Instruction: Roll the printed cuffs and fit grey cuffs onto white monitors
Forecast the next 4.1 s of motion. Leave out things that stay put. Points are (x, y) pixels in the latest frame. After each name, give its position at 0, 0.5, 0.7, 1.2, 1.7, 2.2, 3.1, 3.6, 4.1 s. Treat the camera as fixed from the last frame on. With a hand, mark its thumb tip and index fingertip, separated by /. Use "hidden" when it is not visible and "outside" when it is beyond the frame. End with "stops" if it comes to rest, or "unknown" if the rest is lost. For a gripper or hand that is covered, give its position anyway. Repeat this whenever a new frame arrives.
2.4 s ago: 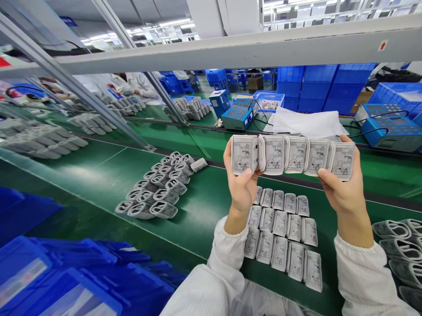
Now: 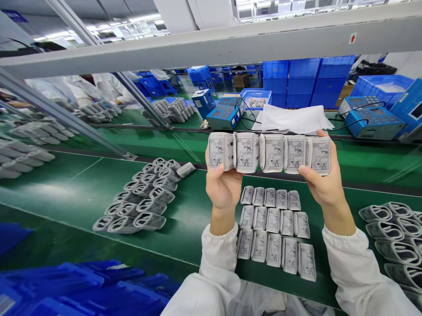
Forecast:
row of five grey printed cuffs: (271, 153) (268, 153) (267, 151) (267, 152) (266, 151) (266, 150) (263, 152) (265, 181) hidden
row of five grey printed cuffs: (270, 197) (270, 197) (270, 197) (270, 197) (270, 197) (270, 197) (270, 197) (270, 197) (274, 183)
left hand: (223, 162)/(218, 137) (229, 159)/(215, 137) (234, 158)/(213, 137) (236, 159)/(211, 136) (235, 162)/(211, 137) (236, 160)/(210, 136) (227, 156)/(217, 138) (245, 182)/(238, 169) (245, 176)/(243, 166)
right hand: (296, 171)/(317, 132) (297, 165)/(310, 134) (297, 165)/(308, 134) (296, 167)/(309, 133) (291, 174)/(313, 132) (290, 173)/(310, 133) (291, 167)/(303, 140) (289, 190)/(297, 176) (298, 181)/(304, 169)

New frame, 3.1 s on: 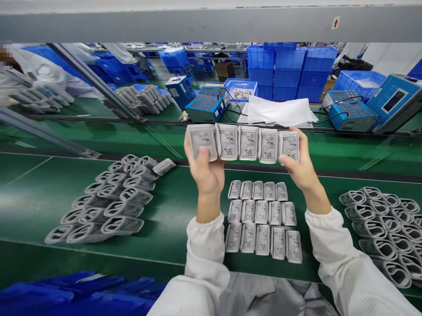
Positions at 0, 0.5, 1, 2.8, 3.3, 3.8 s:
row of five grey printed cuffs: (248, 143) (253, 172) hidden (264, 184) stops
row of five grey printed cuffs: (258, 190) (258, 190) (261, 175) (284, 170) (283, 169) (288, 166)
left hand: (209, 148)/(197, 129) (232, 176)/(225, 163) (231, 169)/(229, 159) (233, 153)/(243, 141) (227, 155)/(238, 141) (233, 156)/(240, 142)
right hand: (278, 159)/(289, 131) (277, 182)/(284, 168) (285, 172)/(291, 160) unknown

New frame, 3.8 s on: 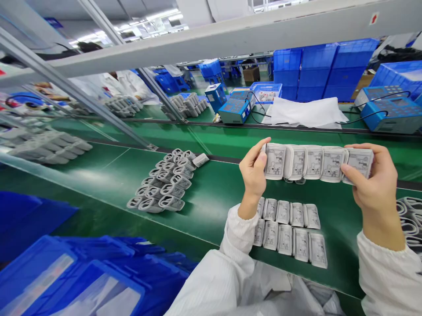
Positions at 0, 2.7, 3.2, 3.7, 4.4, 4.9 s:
row of five grey printed cuffs: (314, 163) (305, 164) (312, 163) (313, 161) stops
left hand: (262, 151)/(267, 140) (267, 147)/(273, 141) (262, 148)/(268, 138) (260, 145)/(268, 138) (284, 158)/(267, 133) (281, 156)/(266, 134)

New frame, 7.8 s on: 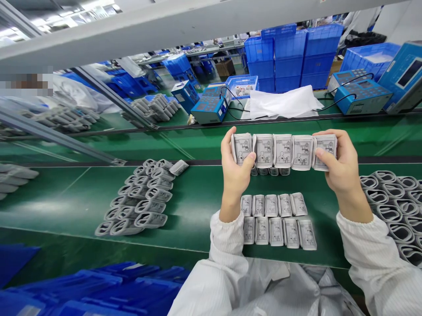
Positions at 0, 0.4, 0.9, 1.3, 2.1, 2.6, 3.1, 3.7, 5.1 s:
row of five grey printed cuffs: (283, 151) (283, 151) (283, 150) (285, 150) (291, 149) (264, 180) (269, 188) stops
row of five grey printed cuffs: (272, 205) (272, 205) (272, 205) (272, 205) (272, 205) (272, 205) (273, 202) (295, 163) (288, 166)
right hand: (314, 150)/(320, 137) (322, 145)/(320, 136) (325, 143)/(321, 136) (341, 138)/(326, 139) (361, 139)/(325, 138) (291, 178)/(292, 172) (296, 192)/(300, 193) (337, 147)/(345, 146) (328, 147)/(334, 146)

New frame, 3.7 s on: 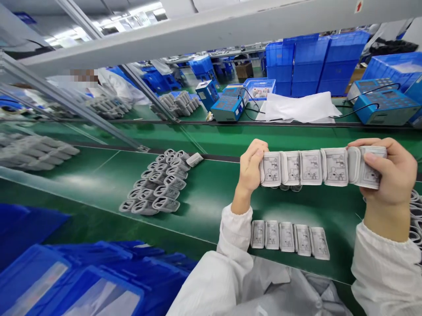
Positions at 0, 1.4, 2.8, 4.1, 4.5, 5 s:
row of five grey printed cuffs: (311, 167) (304, 169) (298, 167) stops
left hand: (261, 148)/(266, 161) (254, 151)/(266, 165) (233, 148)/(242, 161) (228, 148)/(238, 159) stops
right hand: (354, 155)/(363, 156) (345, 155)/(352, 154) (352, 158)/(362, 158) (353, 158)/(361, 160) stops

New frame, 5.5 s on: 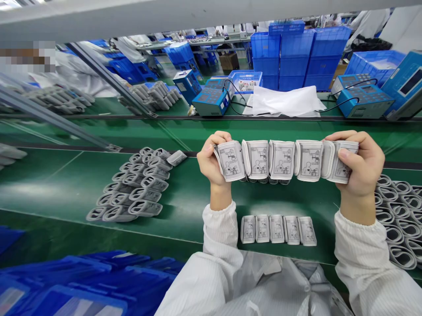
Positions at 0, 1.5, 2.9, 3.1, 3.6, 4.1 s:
row of five grey printed cuffs: (282, 160) (275, 160) (271, 160) (270, 159) (270, 159) (274, 162)
left hand: (208, 142)/(221, 153) (202, 149)/(211, 159) (197, 148)/(204, 158) (199, 146)/(205, 156) (198, 147)/(203, 156) (202, 153)/(210, 160)
right hand: (337, 151)/(341, 153) (311, 145)/(319, 152) (334, 138)/(316, 148) (342, 137)/(320, 152) (346, 138)/(322, 154) (300, 152)/(324, 159)

